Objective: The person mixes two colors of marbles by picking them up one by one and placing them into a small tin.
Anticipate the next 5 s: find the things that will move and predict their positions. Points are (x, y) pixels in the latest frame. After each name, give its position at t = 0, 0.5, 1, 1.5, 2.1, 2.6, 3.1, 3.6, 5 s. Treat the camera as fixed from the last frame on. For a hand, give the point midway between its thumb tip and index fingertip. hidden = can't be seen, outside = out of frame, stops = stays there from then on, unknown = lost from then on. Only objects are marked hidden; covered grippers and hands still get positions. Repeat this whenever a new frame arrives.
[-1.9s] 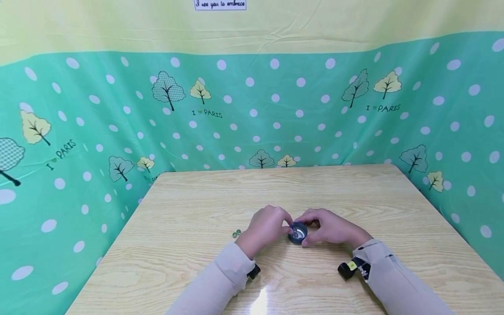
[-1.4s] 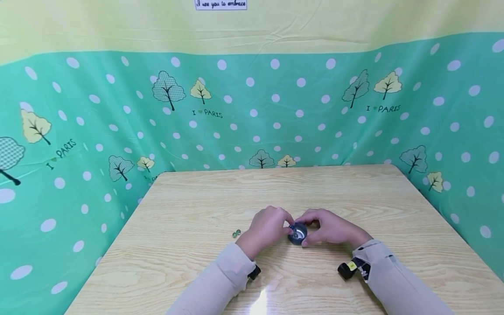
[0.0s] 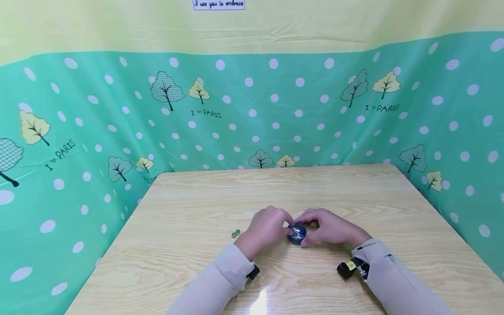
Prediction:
left hand: (292, 230) (288, 231) (281, 231) (273, 230) (254, 221) (243, 228) (235, 232) (229, 238) (227, 239)

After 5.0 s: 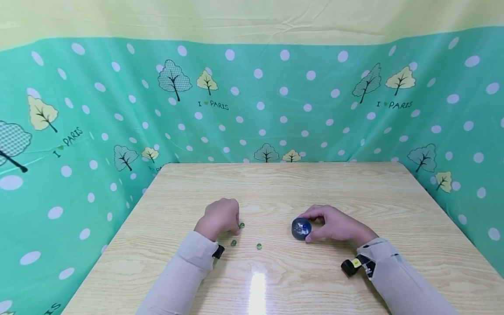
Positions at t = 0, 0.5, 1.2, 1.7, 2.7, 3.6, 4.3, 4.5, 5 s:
green glass marble: hidden hidden hidden hidden hidden (286, 216) (295, 219) stops
left hand: (233, 233) (233, 233) (237, 231) (245, 227) (266, 222) (284, 218) (294, 221) (295, 222) (297, 224)

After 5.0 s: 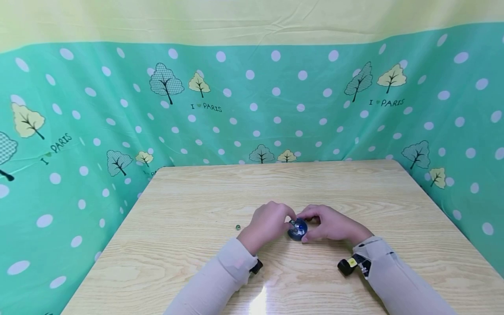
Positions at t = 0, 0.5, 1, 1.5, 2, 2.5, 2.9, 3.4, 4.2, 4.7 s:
green glass marble: (292, 221) (292, 222) (292, 223) (294, 233) stops
left hand: (292, 225) (292, 226) (293, 226) (292, 226) (284, 222) (269, 222) (258, 223) (244, 224) (235, 232) (234, 232)

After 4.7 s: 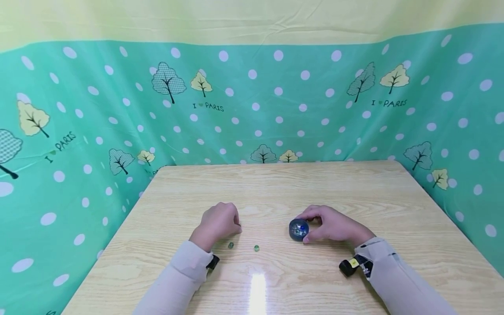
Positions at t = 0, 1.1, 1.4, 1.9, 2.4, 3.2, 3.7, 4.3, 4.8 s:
green glass marble: (239, 227) (241, 227) (243, 227) hidden hidden hidden hidden hidden (290, 224)
left hand: (235, 232) (237, 234) (238, 233) (243, 231) (251, 228) (260, 227) (272, 226) (280, 226) (287, 227)

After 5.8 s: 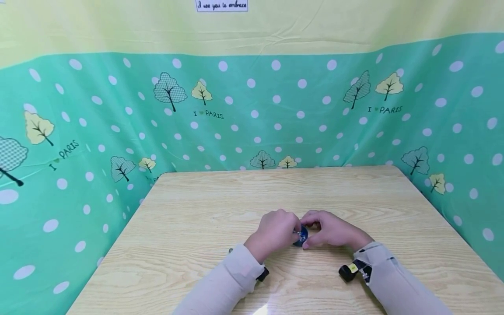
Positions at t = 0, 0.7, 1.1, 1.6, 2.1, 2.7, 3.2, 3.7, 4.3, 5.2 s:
left hand: (297, 238) (296, 238) (295, 238) (295, 239) (294, 239) (289, 234) (277, 237) (266, 244) (256, 253) (225, 255)

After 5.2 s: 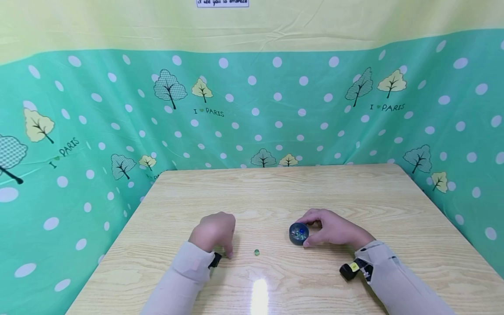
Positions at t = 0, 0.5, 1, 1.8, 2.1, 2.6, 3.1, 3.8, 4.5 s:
green glass marble: hidden hidden hidden hidden hidden (260, 226) (266, 226) (276, 227) (287, 227)
left hand: (225, 253) (220, 254) (225, 237) (245, 232) (251, 233) (258, 231) (265, 228) (277, 228) (286, 230)

